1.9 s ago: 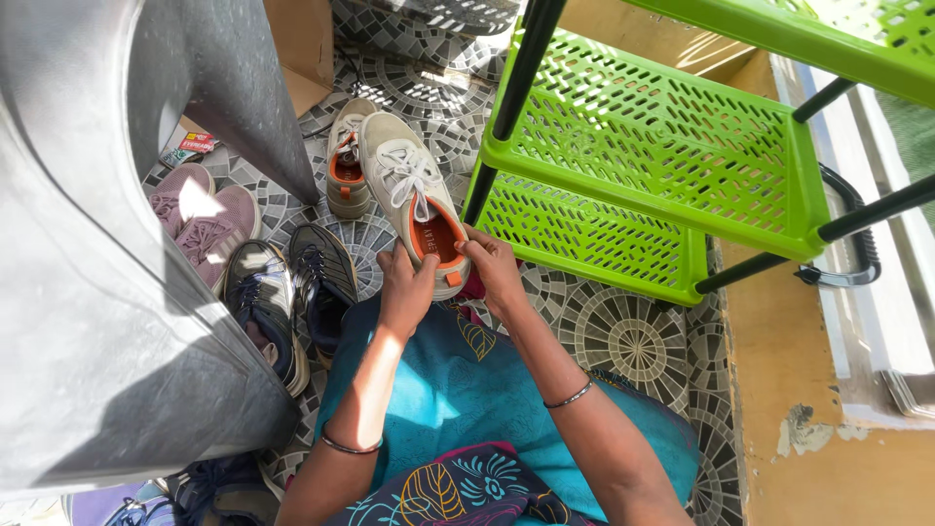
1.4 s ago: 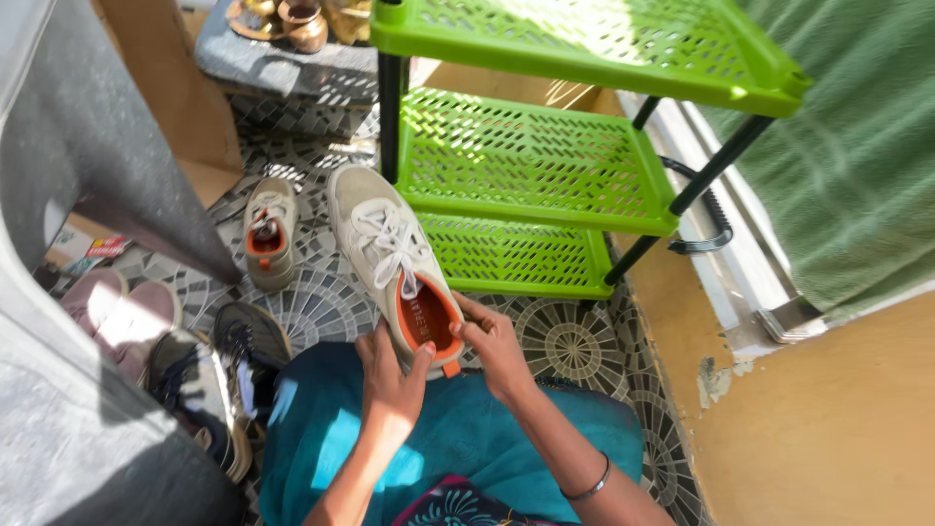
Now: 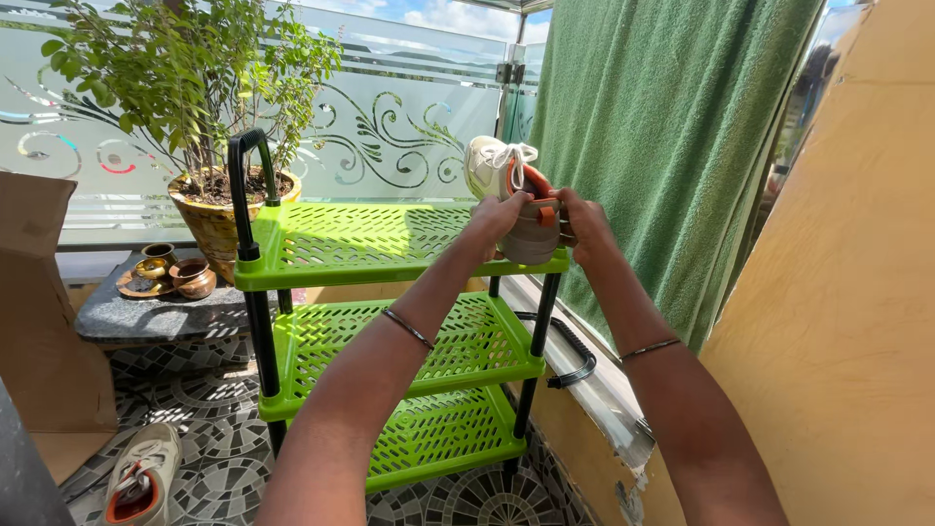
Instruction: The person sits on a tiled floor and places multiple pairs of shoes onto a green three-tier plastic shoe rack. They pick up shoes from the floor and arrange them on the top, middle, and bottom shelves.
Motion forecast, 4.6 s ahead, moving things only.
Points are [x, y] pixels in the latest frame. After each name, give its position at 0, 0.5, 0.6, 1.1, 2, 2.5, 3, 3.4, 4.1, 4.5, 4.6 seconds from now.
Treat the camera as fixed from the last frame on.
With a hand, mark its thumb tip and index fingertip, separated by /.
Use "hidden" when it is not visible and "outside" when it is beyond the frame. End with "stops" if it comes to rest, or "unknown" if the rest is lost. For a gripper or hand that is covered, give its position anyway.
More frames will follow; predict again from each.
beige sneaker with orange lining: [511, 193] [523, 194] [522, 199] [521, 206] [517, 204] [495, 237] stops
beige sneaker with orange lining: [142, 479] [142, 479] [142, 479] [142, 479] [142, 479] [142, 479] [142, 479] [142, 479] outside outside outside
left hand: [532, 191]/[505, 201] [533, 187]/[524, 200] [532, 186]/[523, 200] [533, 194]/[511, 216] [534, 234]/[508, 212] [486, 308]/[484, 289] [269, 500]/[262, 463] outside outside outside outside
right hand: [557, 194]/[551, 206] [560, 184]/[553, 196] [561, 189]/[553, 201] [558, 187]/[550, 206] [564, 216]/[550, 222] [500, 302]/[473, 292] [276, 492]/[260, 468] outside outside outside outside

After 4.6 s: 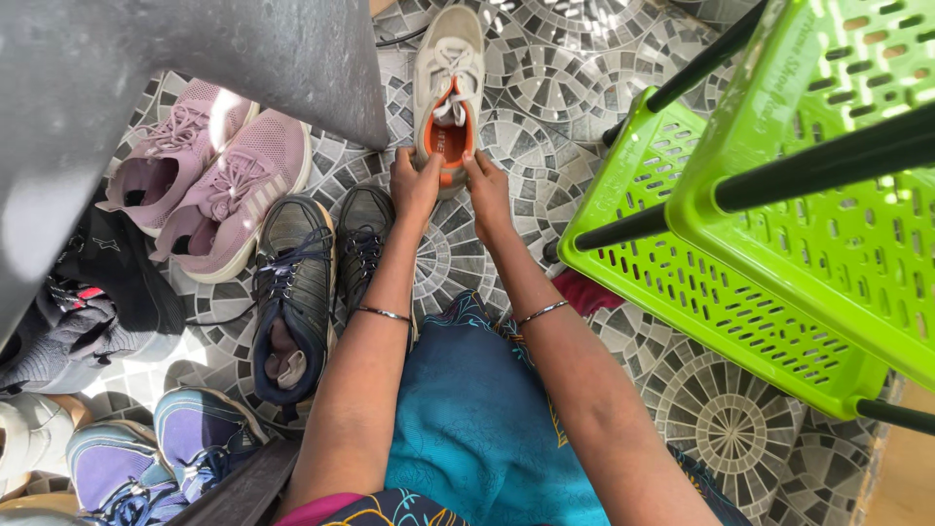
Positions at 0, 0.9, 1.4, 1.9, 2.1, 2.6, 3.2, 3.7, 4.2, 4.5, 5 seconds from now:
beige sneaker with orange lining: [449, 95] [432, 178] [513, 205] outside hidden hidden outside outside outside outside outside
left hand: [439, 156]/[419, 150] [455, 216]/[443, 190] [540, 319]/[453, 220] [916, 393]/[884, 173] outside outside outside outside outside outside outside
right hand: [465, 154]/[462, 144] [479, 225]/[471, 210] [580, 334]/[578, 262] outside outside outside outside outside outside outside outside

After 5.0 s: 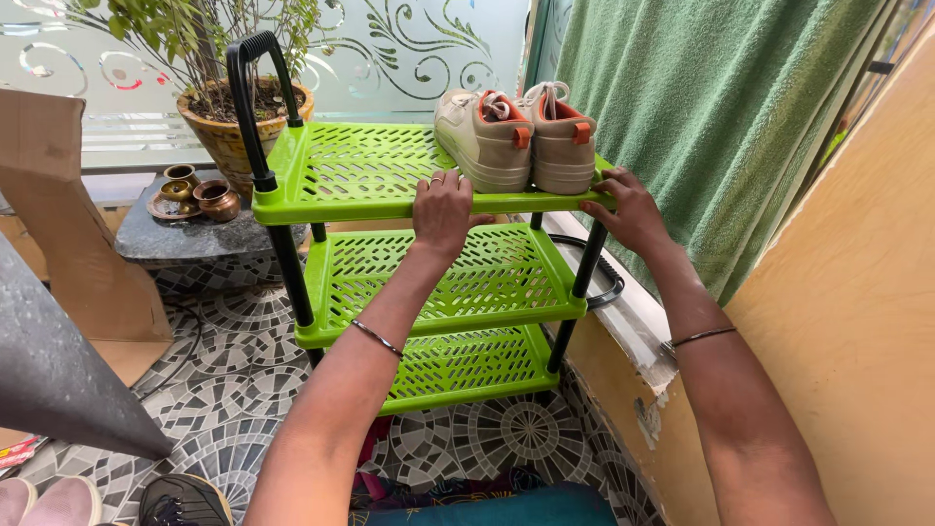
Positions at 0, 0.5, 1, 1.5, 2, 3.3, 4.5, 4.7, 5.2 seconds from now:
dark grey and navy sneaker: [184, 504] [184, 504] [184, 504] [184, 504] [184, 504] outside [162, 502] [177, 470] [262, 405]
left hand: [492, 224]/[464, 193] [479, 227]/[456, 199] [386, 306]/[336, 258] [268, 509]/[274, 457] outside outside outside outside outside/[182, 504]
right hand: [583, 208]/[597, 189] [579, 226]/[602, 188] [460, 315]/[484, 274] [273, 516]/[265, 480] outside outside outside/[204, 525] outside/[209, 512] [300, 517]/[295, 454]

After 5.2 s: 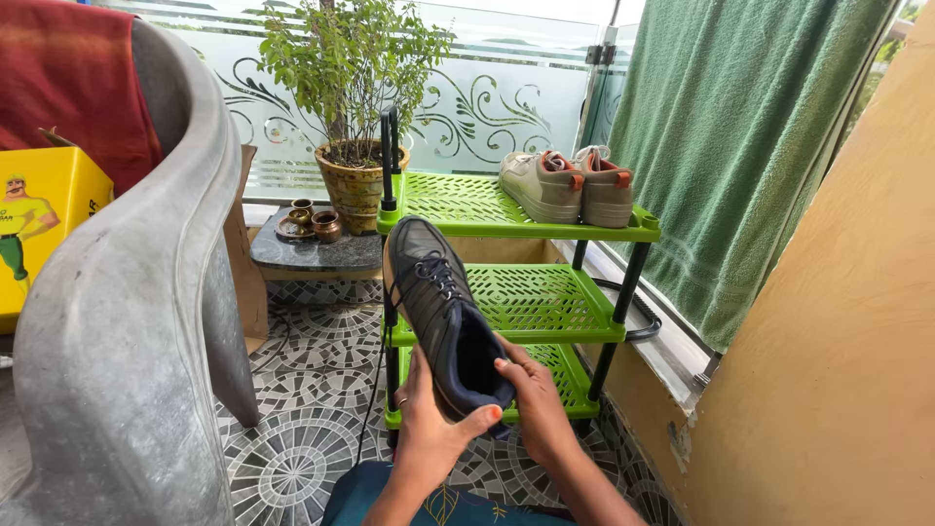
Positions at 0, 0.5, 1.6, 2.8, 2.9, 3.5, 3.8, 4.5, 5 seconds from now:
dark grey and navy sneaker: [446, 321] [513, 172] [501, 180] hidden hidden hidden hidden hidden hidden
dark grey and navy sneaker: outside outside outside outside outside outside outside outside [317, 481]
left hand: [501, 412]/[438, 340] [546, 263]/[494, 196] [518, 193]/[490, 201] [349, 434]/[348, 422] [319, 462]/[315, 453] [288, 516]/outside [302, 520]/[261, 515] outside [322, 497]/[305, 481]
right hand: [499, 363]/[487, 336] [553, 212]/[542, 195] [536, 161]/[524, 183] [356, 423]/[346, 415] [327, 454]/[313, 456] [285, 497]/[276, 516] [301, 500]/[296, 517] [327, 498]/[326, 515] [330, 477]/[342, 464]

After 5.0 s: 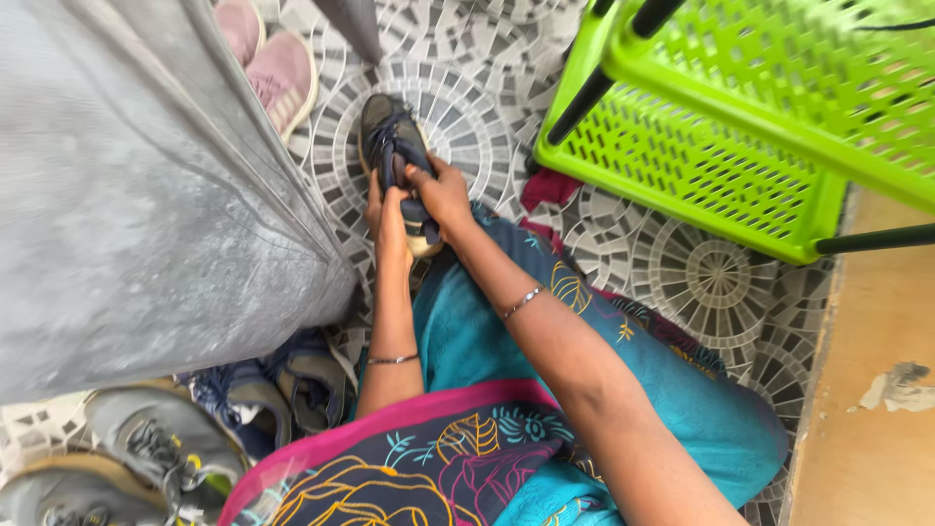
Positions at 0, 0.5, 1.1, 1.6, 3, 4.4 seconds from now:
dark grey and navy sneaker: [397, 164] [454, 92] outside hidden outside hidden
maroon cloth: [551, 187] [551, 187] [551, 187] [551, 187] [551, 187] [648, 209]
left hand: [402, 190]/[386, 163] [470, 127]/[420, 80] [681, 209]/outside unknown
right hand: [412, 168]/[426, 154] [484, 136]/[495, 89] [695, 113]/outside unknown

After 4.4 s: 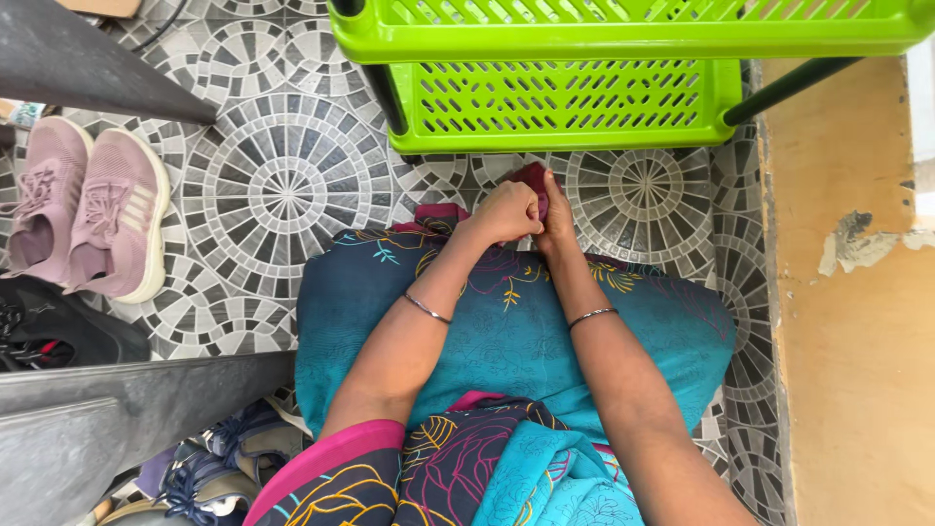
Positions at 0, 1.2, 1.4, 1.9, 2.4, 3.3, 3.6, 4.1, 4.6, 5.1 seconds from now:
maroon cloth: [532, 187] [665, 207] [633, 177] outside outside outside outside outside hidden hidden
left hand: [537, 226]/[528, 220] [621, 178]/[621, 128] [592, 125]/[592, 74] [369, 49]/outside [378, 31]/outside [349, 22]/outside [352, 31]/outside [354, 278]/[322, 228] outside [304, 512]/[272, 510]
right hand: [545, 173]/[534, 170] [657, 153]/[667, 114] [614, 156]/[661, 85] outside [397, 30]/outside [389, 83]/[385, 8] [385, 100]/[387, 20] [363, 294]/[325, 250] outside [324, 402]/[333, 397]

